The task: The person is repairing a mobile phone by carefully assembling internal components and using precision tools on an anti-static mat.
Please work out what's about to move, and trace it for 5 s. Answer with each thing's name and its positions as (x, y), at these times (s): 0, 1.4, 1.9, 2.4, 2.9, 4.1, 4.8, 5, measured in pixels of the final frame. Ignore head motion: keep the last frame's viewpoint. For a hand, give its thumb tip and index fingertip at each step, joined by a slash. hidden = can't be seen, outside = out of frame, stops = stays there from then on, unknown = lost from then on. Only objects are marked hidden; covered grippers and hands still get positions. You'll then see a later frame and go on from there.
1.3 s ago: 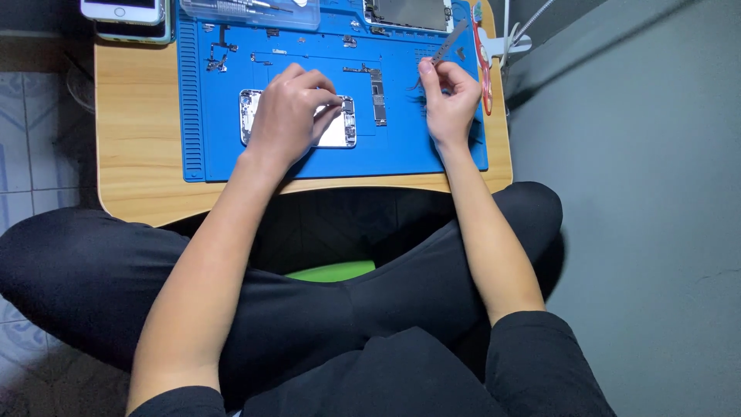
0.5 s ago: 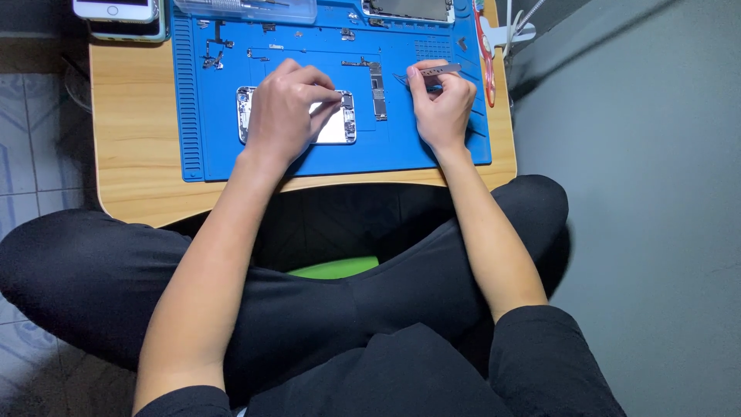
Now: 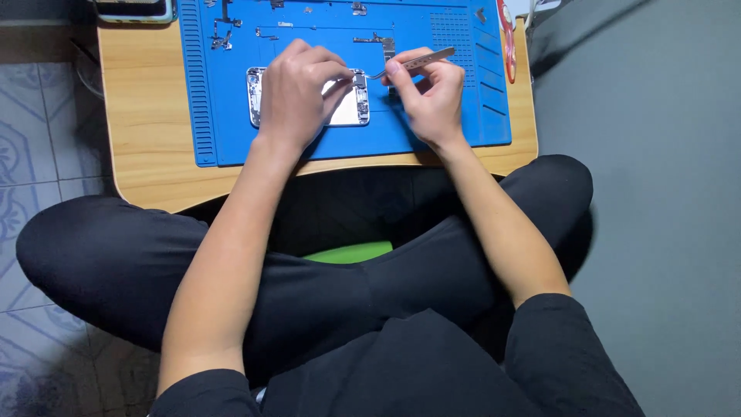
metal tweezers: (415, 63) (398, 107) (395, 110) (393, 95) (396, 86) (398, 86) (483, 49) (478, 50)
right hand: (391, 66)/(386, 67) (371, 98)/(369, 93) (369, 99)/(364, 93) (370, 92)/(374, 89) (374, 87)/(376, 86) (374, 85)/(374, 85) (478, 29)/(478, 18) (465, 33)/(467, 20)

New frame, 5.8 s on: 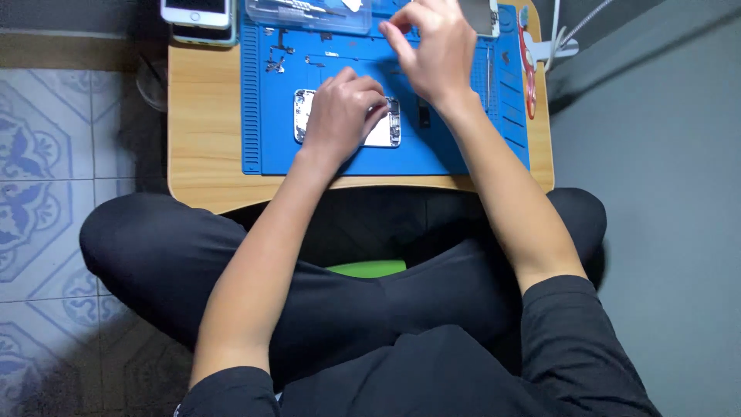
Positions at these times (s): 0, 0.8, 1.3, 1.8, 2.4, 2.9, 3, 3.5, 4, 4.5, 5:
blue precision screwdriver: (308, 7) (308, 2) (414, 42) (425, 84) (420, 92) (417, 90) (424, 85) stops
right hand: (382, 23)/(394, 31) (325, 7)/(334, 6) (400, 33)/(406, 26) (413, 87)/(425, 71) (413, 100)/(425, 72) (409, 105)/(424, 69) (411, 94)/(439, 64) (410, 94)/(450, 65) (408, 96)/(445, 70) (406, 97)/(441, 73) (408, 88)/(444, 67)

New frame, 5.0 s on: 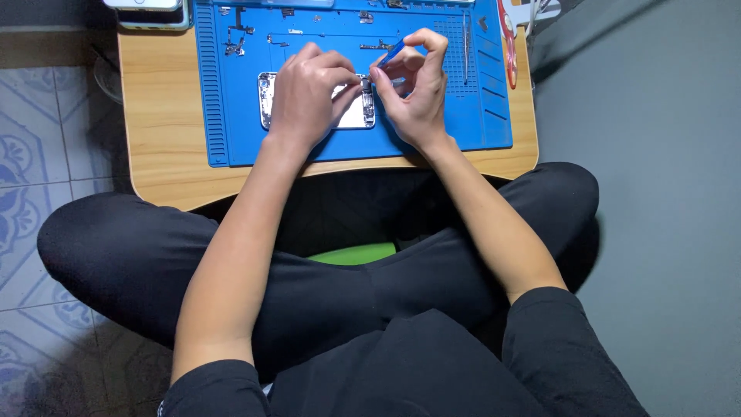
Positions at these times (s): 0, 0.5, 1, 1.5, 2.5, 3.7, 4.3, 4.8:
right hand: (375, 69)/(407, 43) (372, 76)/(403, 49) (369, 80)/(396, 51) (367, 81)/(394, 52) (369, 72)/(406, 47) stops

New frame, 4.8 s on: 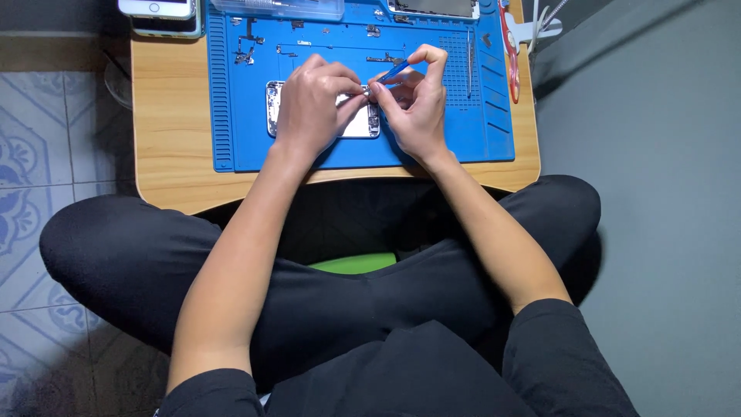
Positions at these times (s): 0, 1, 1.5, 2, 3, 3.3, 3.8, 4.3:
blue precision screwdriver: (389, 75) (391, 75) (391, 76) (394, 81) (385, 86) (384, 86) (378, 87) (380, 79)
right hand: (376, 85)/(410, 63) (377, 85)/(412, 63) (375, 86)/(412, 64) (383, 89)/(416, 68) (379, 94)/(403, 75) (375, 96)/(398, 75) (365, 88)/(377, 74) (369, 78)/(378, 71)

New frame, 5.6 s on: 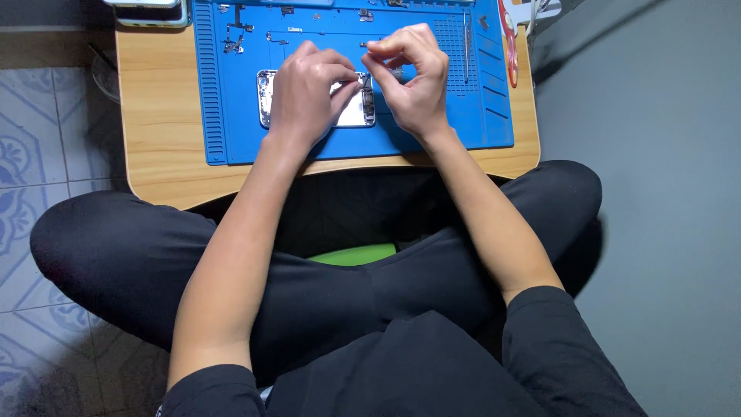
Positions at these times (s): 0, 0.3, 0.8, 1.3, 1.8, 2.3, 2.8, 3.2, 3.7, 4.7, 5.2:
left hand: (353, 81)/(353, 79) (351, 80)/(354, 77) (351, 80)/(353, 78) (351, 79)/(354, 76) (351, 77)/(352, 77) (352, 76)/(353, 74) (352, 76)/(353, 73) (354, 77)/(354, 74) (354, 78)/(354, 79) (358, 94)/(346, 97) (359, 93)/(345, 96)
right hand: (362, 57)/(367, 55) (362, 61)/(360, 46) (359, 63)/(362, 55) (360, 60)/(359, 44) (360, 58)/(362, 47) (362, 58)/(363, 40) (360, 70)/(364, 39) (359, 72)/(362, 43) (359, 74)/(365, 44) (360, 68)/(362, 41) (359, 64)/(361, 38)

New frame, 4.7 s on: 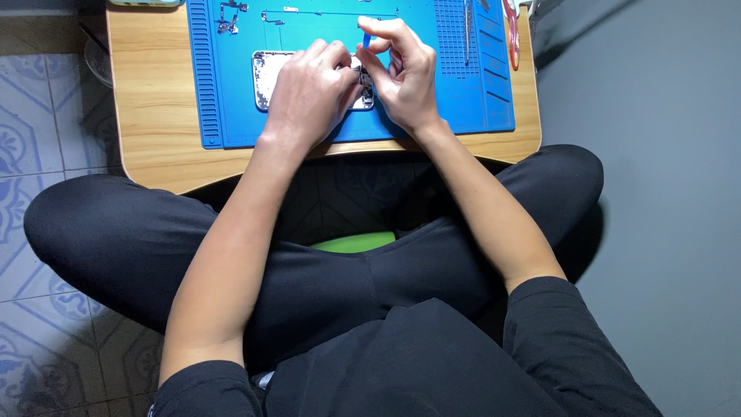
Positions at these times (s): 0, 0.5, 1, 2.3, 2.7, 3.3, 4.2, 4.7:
blue precision screwdriver: (365, 45) (365, 42) (408, 20) (408, 25) (406, 24) (410, 24) stops
right hand: (357, 53)/(359, 23) (356, 49)/(358, 20) (401, 26)/outside (397, 30)/outside (396, 29)/outside (398, 29)/outside (401, 31)/outside (402, 29)/outside

